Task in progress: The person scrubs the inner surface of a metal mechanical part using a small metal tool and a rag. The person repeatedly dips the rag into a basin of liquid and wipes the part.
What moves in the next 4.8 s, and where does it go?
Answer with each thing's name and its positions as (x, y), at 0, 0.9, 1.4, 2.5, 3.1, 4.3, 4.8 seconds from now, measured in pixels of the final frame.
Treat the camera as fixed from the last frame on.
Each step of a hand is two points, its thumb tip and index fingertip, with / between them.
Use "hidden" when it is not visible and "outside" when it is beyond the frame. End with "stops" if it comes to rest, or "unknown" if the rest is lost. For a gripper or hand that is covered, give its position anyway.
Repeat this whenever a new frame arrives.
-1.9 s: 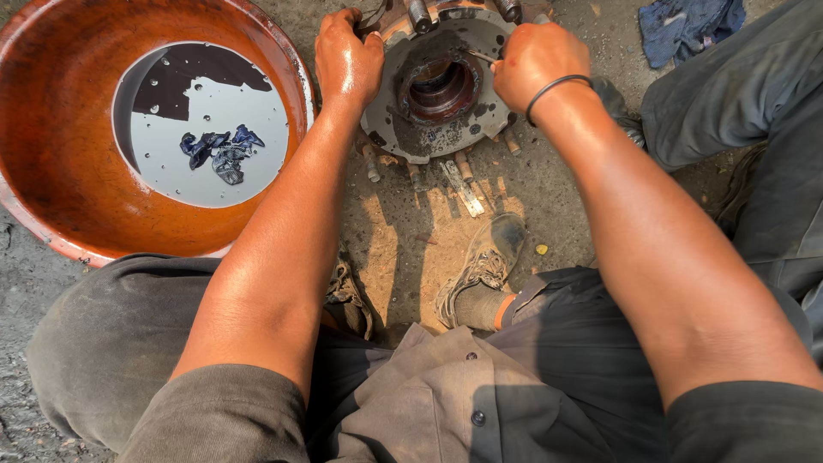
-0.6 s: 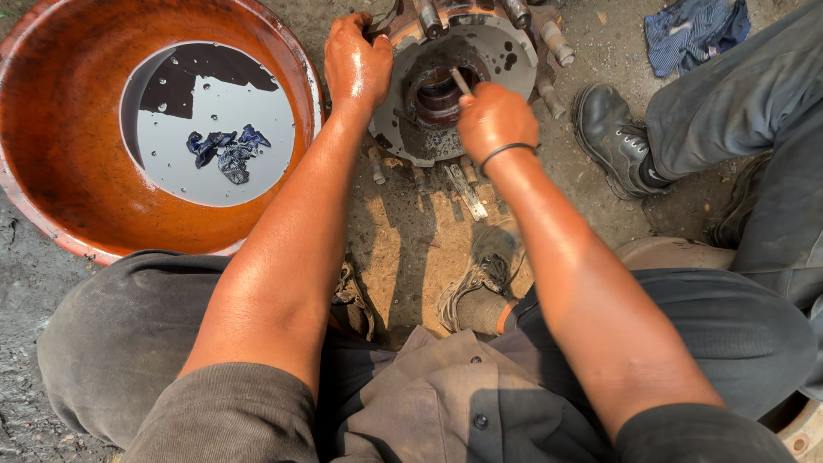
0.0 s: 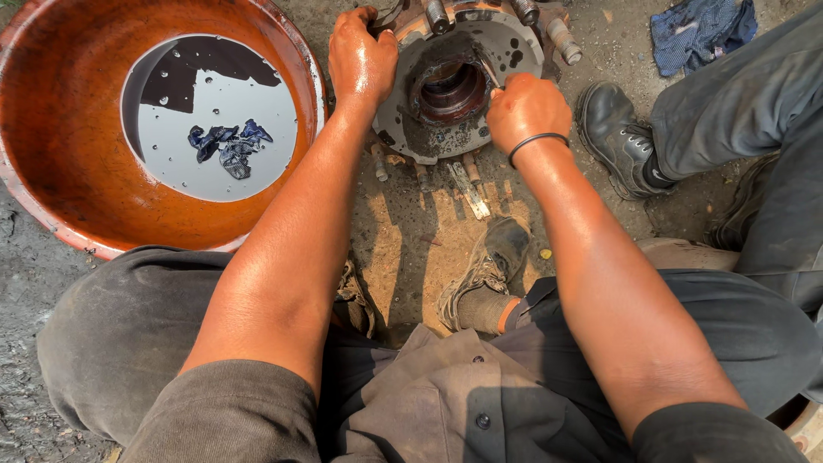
thin metal scraper tool: (492, 77) (498, 93) (511, 87) (432, 105) (414, 114) (425, 125) (429, 135)
left hand: (384, 32)/(368, 12) (382, 40)/(368, 18) (383, 32)/(369, 14) (381, 39)/(367, 20) (381, 36)/(367, 16) (428, 102)/(424, 112) (425, 124)/(424, 134)
right hand: (497, 91)/(509, 97) (510, 112)/(517, 121) (522, 102)/(530, 100) (442, 142)/(440, 121) (429, 137)/(430, 121) (417, 169)/(433, 133) (413, 167)/(426, 146)

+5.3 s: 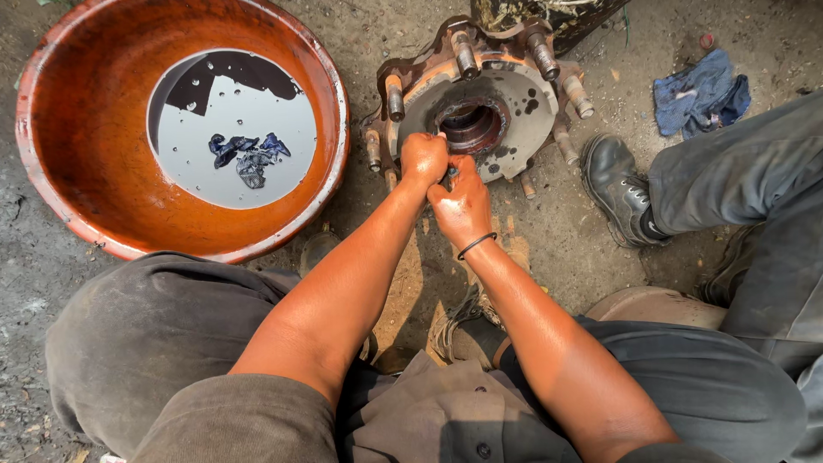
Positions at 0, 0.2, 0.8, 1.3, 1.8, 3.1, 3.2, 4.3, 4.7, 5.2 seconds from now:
thin metal scraper tool: (447, 159) (450, 143) (442, 184) (440, 153) (451, 156) (448, 151) (467, 155) (467, 154) (447, 175) (442, 192)
left hand: (442, 134)/(440, 150) (448, 114)/(448, 131) (435, 152)/(430, 167) (435, 123)/(440, 137) (429, 152)/(455, 115) (447, 149)/(444, 141) (458, 151)/(466, 132) (468, 147)/(462, 139) (449, 166)/(446, 163) (442, 202)/(443, 185)
right hand: (437, 184)/(448, 163) (437, 180)/(450, 149) (433, 196)/(445, 174) (437, 189)/(447, 161) (450, 187)/(463, 150) (449, 193)/(457, 162) (456, 177)/(468, 146) (454, 171)/(469, 154) (439, 192)/(455, 166) (434, 203)/(447, 181)

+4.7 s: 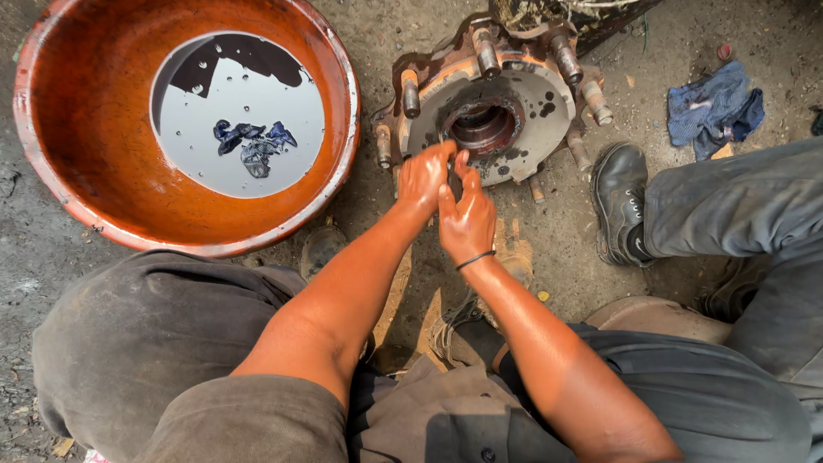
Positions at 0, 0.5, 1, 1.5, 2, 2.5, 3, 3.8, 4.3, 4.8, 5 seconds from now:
thin metal scraper tool: (453, 170) (446, 187) (469, 158) (459, 163) (463, 158) (458, 165) (476, 159) (478, 146) (453, 159) (489, 102) (483, 66)
metal wheel hub with studs: (482, 125) (482, 125) (482, 125) (482, 125) (482, 125) (482, 125) (482, 125) (482, 125) (482, 125) (482, 125) (461, 111)
left hand: (454, 160)/(451, 157) (444, 196)/(446, 179) (460, 154)/(470, 128) (448, 160)/(461, 135) (465, 147)/(456, 137) (458, 166)/(454, 161) (488, 142)/(470, 142) (484, 135)/(477, 124) (460, 156)/(448, 163) (455, 132)/(447, 120) (424, 122)/(421, 121)
right hand: (445, 186)/(462, 161) (439, 197)/(452, 176) (461, 174)/(477, 147) (452, 180)/(469, 156) (453, 169)/(465, 148) (451, 183)/(462, 171) (465, 169)/(478, 145) (469, 156)/(483, 134) (445, 184)/(456, 162) (494, 107)/(504, 94) (481, 81)/(494, 67)

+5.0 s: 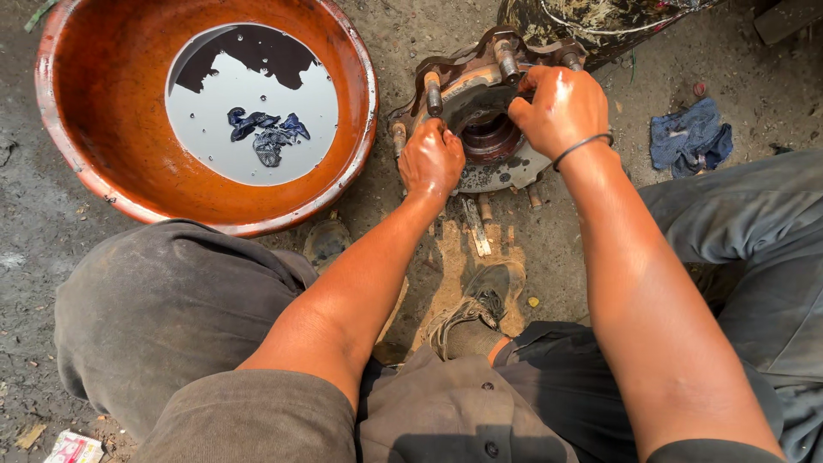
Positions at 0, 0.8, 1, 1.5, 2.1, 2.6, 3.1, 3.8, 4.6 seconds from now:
thin metal scraper tool: (517, 90) (479, 72) (477, 73) (517, 79) (521, 113) (492, 125) (499, 124) (454, 179) (431, 176)
left hand: (447, 137)/(443, 136) (440, 62)/(428, 54) (439, 68)/(429, 54) (441, 68)/(432, 49) stops
right hand: (514, 104)/(527, 92) (481, 91)/(488, 69) (483, 88)/(490, 70) (514, 85)/(528, 72) (528, 123)/(546, 116) (494, 165)/(498, 134) (495, 162)/(503, 136) (448, 210)/(455, 179) (441, 172)/(442, 172)

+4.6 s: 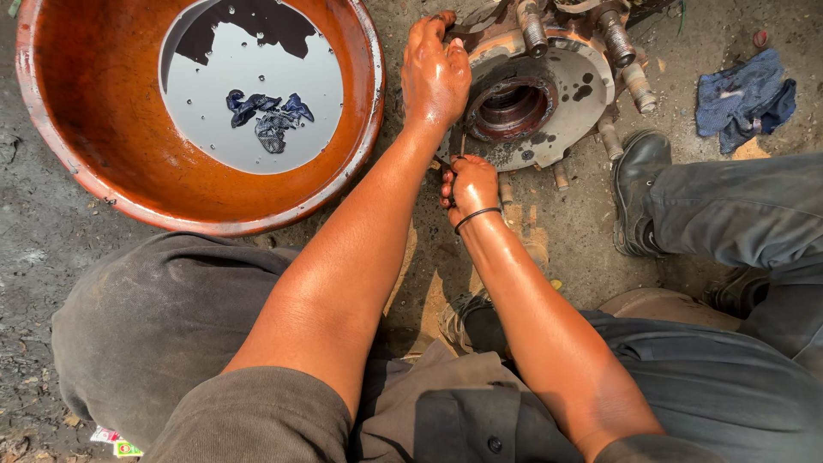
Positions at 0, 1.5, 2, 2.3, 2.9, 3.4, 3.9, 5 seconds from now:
thin metal scraper tool: (444, 163) (476, 168) (469, 183) (473, 179) (473, 169) (468, 173) (468, 168) (467, 143)
left hand: (454, 41)/(447, 16) (472, 135)/(471, 144) (471, 154)/(465, 156) (467, 144)/(459, 153) (469, 131)/(462, 135) (463, 140)/(461, 144) (464, 134)/(458, 139) (469, 139)/(472, 137)
right hand: (454, 158)/(455, 158) (470, 178)/(475, 174) (463, 189)/(465, 185) (465, 190)/(464, 184) (468, 187)/(462, 184) (462, 184)/(457, 181) (461, 184)/(454, 177) (462, 173)/(455, 172)

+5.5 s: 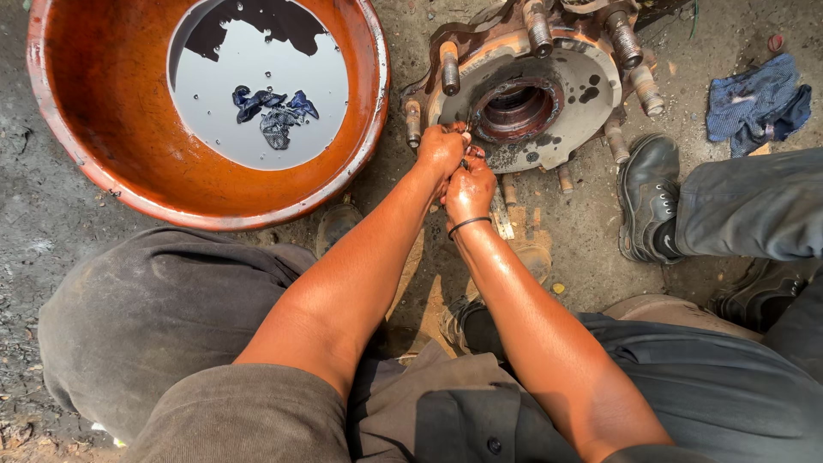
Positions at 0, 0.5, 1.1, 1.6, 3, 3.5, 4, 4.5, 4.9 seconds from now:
thin metal scraper tool: (467, 139) (464, 132) (469, 129) (466, 129) (468, 141) (472, 132) (475, 134) (474, 157) (517, 124)
left hand: (464, 136)/(458, 140) (463, 131)/(462, 138) (465, 131)/(466, 133) (467, 121)/(469, 126) (461, 105)/(467, 123) (464, 101)/(469, 110) (477, 94)/(471, 101) (469, 113)/(460, 116) (515, 101)/(511, 95)
right hand: (458, 167)/(452, 164) (456, 164)/(448, 161) (457, 165)/(449, 164) (459, 163)/(452, 158) (452, 153)/(448, 145) (460, 149)/(453, 140) (464, 155)/(475, 128) (464, 173)/(463, 162) (495, 157)/(496, 130)

